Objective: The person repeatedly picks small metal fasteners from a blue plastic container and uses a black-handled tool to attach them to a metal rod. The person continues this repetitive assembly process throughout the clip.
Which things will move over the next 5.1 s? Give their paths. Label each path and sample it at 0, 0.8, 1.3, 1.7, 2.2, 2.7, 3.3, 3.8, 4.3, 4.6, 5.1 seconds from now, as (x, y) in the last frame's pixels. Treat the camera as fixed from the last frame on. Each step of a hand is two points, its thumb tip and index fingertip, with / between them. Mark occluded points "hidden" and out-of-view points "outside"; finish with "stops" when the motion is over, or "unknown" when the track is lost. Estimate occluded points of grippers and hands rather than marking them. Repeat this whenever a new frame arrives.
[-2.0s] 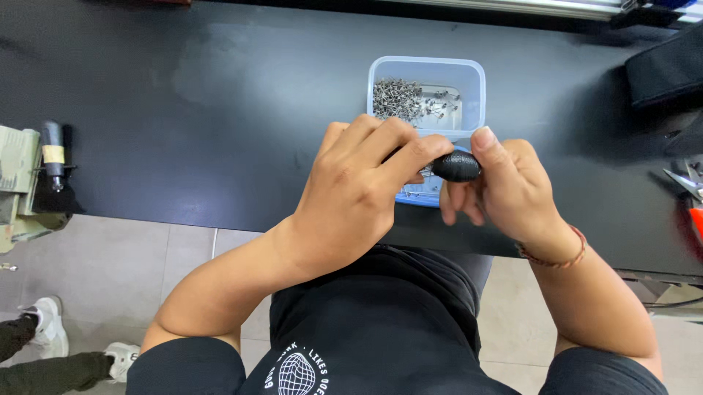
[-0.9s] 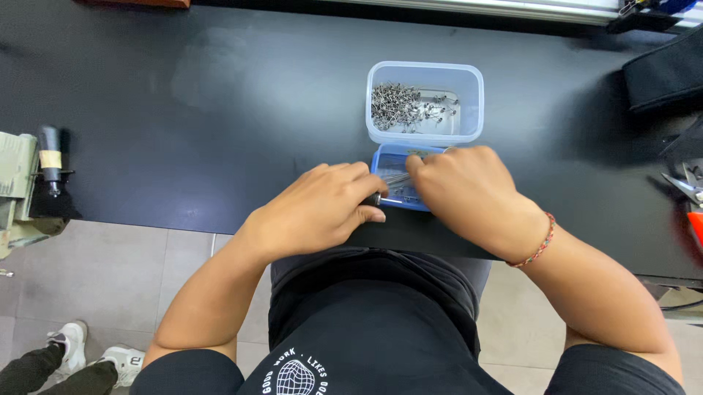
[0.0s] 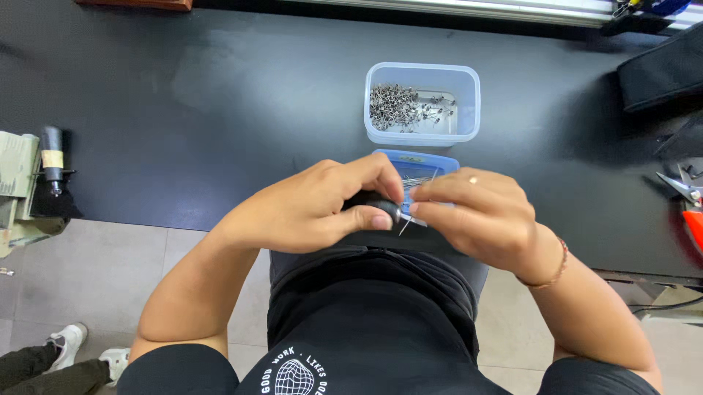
black-handled tool with metal rod: (376, 207) (402, 197) (397, 163) (409, 170) (408, 162) (391, 159) (414, 164) (408, 165) (402, 164) (340, 99) (343, 158)
black oval winding handle: hidden hidden (458, 173) (441, 172) (455, 165) (451, 171) (455, 167) (449, 168) (443, 169) (471, 136) hidden
thin metal wire: (415, 206) (426, 195) (423, 180) (421, 170) (428, 164) (424, 173) (428, 166) (423, 167) (418, 167) hidden hidden
left hand: (394, 216)/(395, 201) (415, 216)/(430, 190) (404, 173)/(411, 154) (404, 176)/(417, 162) (412, 175)/(415, 146) (399, 157)/(435, 146) (422, 160)/(437, 101) (411, 157)/(433, 101) (382, 143)/(421, 105) (343, 118)/(361, 46) (358, 176)/(369, 113)
right hand: (425, 209)/(414, 218) (435, 182)/(424, 184) (457, 189)/(468, 150) (446, 191)/(449, 165) (452, 185)/(447, 150) (447, 190)/(464, 159) (456, 175)/(454, 167) (451, 176)/(448, 164) (426, 188)/(441, 154) (456, 140)/(469, 131) (415, 181)/(426, 186)

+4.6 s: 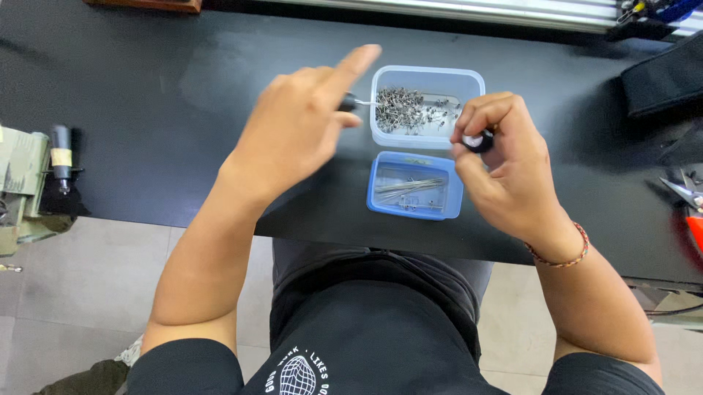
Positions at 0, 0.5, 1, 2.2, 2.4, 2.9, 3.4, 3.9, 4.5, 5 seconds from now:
black-handled tool with metal rod: (347, 102) (350, 160) (360, 178) (368, 198) (364, 197) (396, 213) (400, 171) (410, 168) (405, 161) (401, 154)
black oval winding handle: (477, 140) hidden hidden hidden hidden hidden (472, 192) (444, 168) (463, 164) (462, 165)
thin metal wire: hidden hidden hidden hidden hidden (420, 218) (421, 191) (422, 166) (437, 169) (436, 172)
left hand: (350, 121)/(370, 51) (364, 179)/(376, 117) (370, 194)/(397, 145) (392, 212)/(394, 190) (387, 211)/(389, 188) (412, 233)/(417, 213) (404, 185)/(414, 163) (408, 173)/(421, 156) (424, 153)/(457, 143) (421, 149)/(455, 142)
right hand: (462, 144)/(474, 136) (420, 184)/(430, 189) (429, 175)/(425, 177) (431, 189)/(433, 199) (442, 177)/(447, 178) (443, 177)/(434, 189) (474, 204)/(471, 203) (456, 177)/(456, 161) (482, 134)/(480, 218) (481, 127)/(481, 208)

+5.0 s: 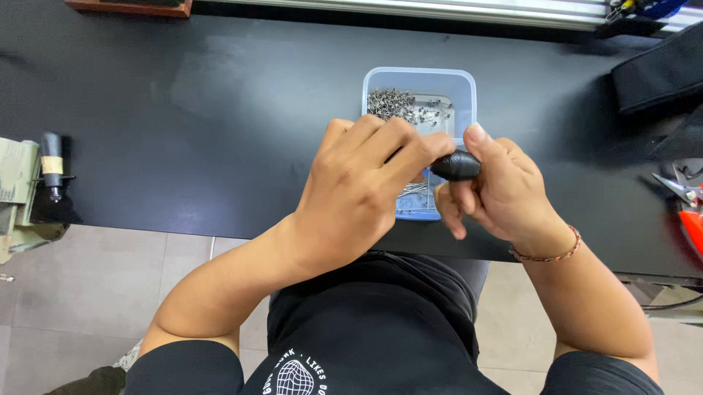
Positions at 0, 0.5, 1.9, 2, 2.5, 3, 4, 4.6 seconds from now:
black-handled tool with metal rod: (393, 156) (392, 158) (359, 114) (361, 128) (355, 187) (361, 201) (388, 171) (398, 168)
black oval winding handle: (455, 166) (455, 171) hidden hidden hidden hidden (445, 176) (431, 169)
left hand: (413, 151)/(446, 143) (409, 160)/(442, 148) (363, 130)/(379, 70) (372, 147)/(385, 89) (367, 201)/(394, 164) (381, 226)/(388, 192) (388, 179)/(397, 163) (391, 173)/(408, 155)
right hand: (472, 128)/(474, 208) (475, 135)/(468, 213) (405, 190)/(420, 183) (428, 187)/(421, 191) (428, 179)/(425, 176) (429, 187)/(422, 188) (443, 192)/(450, 164) (447, 180)/(440, 161)

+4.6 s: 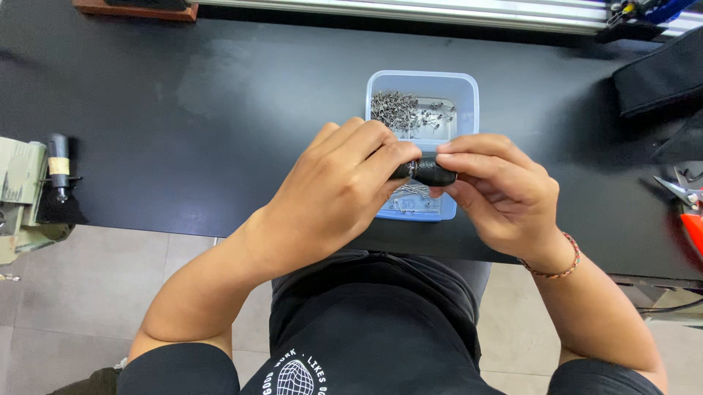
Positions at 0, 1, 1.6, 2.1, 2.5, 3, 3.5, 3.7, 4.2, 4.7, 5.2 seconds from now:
black-handled tool with metal rod: (401, 170) (415, 164) (395, 160) (420, 167) (408, 162) (386, 145) (353, 131) (353, 155) (391, 203) (397, 175) (401, 170)
black oval winding handle: (434, 171) (451, 169) (454, 171) (458, 169) (450, 168) (485, 150) hidden hidden hidden (479, 179) (434, 172)
thin metal wire: (412, 168) (428, 166) (430, 167) (432, 167) (426, 165) hidden hidden hidden hidden hidden hidden
thin metal wire: hidden hidden hidden hidden hidden hidden hidden hidden (428, 187) (412, 162) (413, 169)
left hand: (394, 175)/(411, 158) (418, 155)/(441, 105) (421, 167)/(446, 151) (410, 153)/(452, 124) (408, 152)/(422, 96) (399, 169)/(426, 84) (360, 146)/(371, 99) (362, 171)/(382, 131) (408, 224)/(411, 200) (403, 189)/(415, 168) (397, 177)/(412, 158)
right hand: (450, 182)/(442, 163) (477, 143)/(481, 225) (476, 137)/(471, 213) (477, 133)/(471, 213) (436, 187)/(452, 153) (461, 159)/(491, 145) (426, 187)/(425, 197) (421, 180)/(417, 179) (429, 184)/(425, 194) (476, 192)/(463, 179) (439, 185)/(442, 167)

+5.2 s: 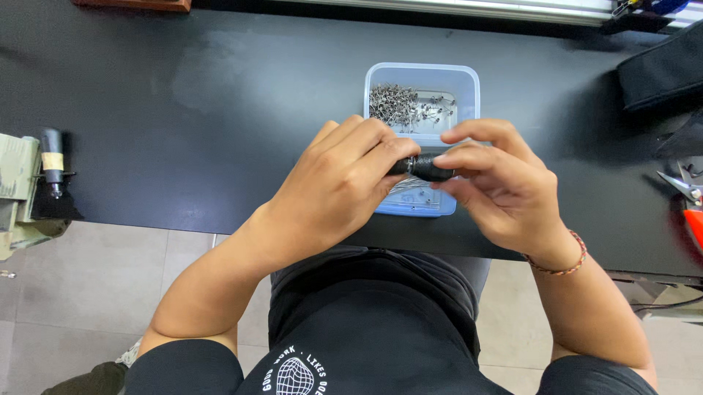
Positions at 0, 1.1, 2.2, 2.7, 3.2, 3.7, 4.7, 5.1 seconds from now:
black-handled tool with metal rod: (400, 166) (413, 158) (412, 161) (396, 151) (345, 114) (358, 165) (356, 172) (355, 175)
black oval winding handle: (433, 168) (448, 161) (451, 163) (439, 156) hidden hidden hidden hidden
thin metal wire: (412, 165) (426, 159) (426, 162) (414, 153) hidden hidden hidden hidden
left hand: (396, 173)/(411, 153) (410, 145)/(438, 92) (410, 154)/(445, 121) (388, 145)/(425, 93) (355, 132)/(366, 77) (370, 176)/(389, 141) (377, 183)/(393, 143) (378, 186)/(393, 146)
right hand: (438, 181)/(441, 163) (473, 148)/(458, 215) (468, 128)/(460, 215) (422, 174)/(437, 143) (400, 190)/(409, 171) (416, 195)/(436, 194) (427, 185)/(428, 182) (420, 188)/(426, 187)

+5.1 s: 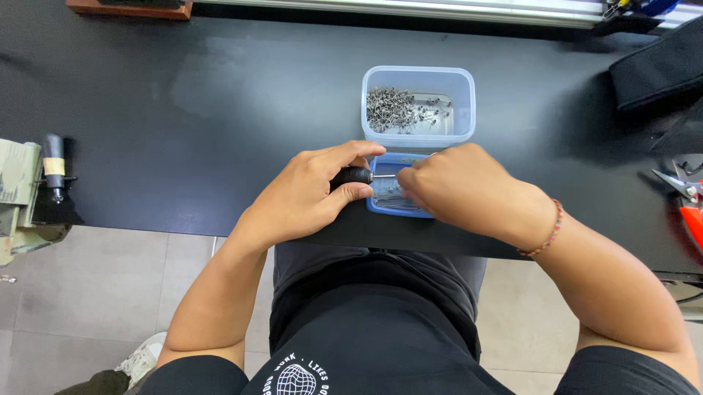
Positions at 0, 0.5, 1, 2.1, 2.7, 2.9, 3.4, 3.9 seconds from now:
black-handled tool with metal rod: (351, 177) (352, 177) (392, 196) (407, 167) (422, 166) (390, 152) (386, 150) (384, 150)
thin metal wire: hidden hidden (414, 203) (418, 165) (427, 169) hidden hidden hidden
left hand: (374, 187)/(389, 148) (375, 191)/(390, 154) (409, 222)/(412, 194) (405, 174)/(414, 157) (421, 158)/(445, 141) (389, 154)/(426, 144) stops
right hand: (416, 189)/(422, 188) (425, 187)/(426, 188) (431, 182)/(415, 186) (448, 181)/(449, 163) (472, 133)/(458, 212) (472, 141)/(431, 149) (467, 147)/(441, 145) (455, 155)/(448, 131)

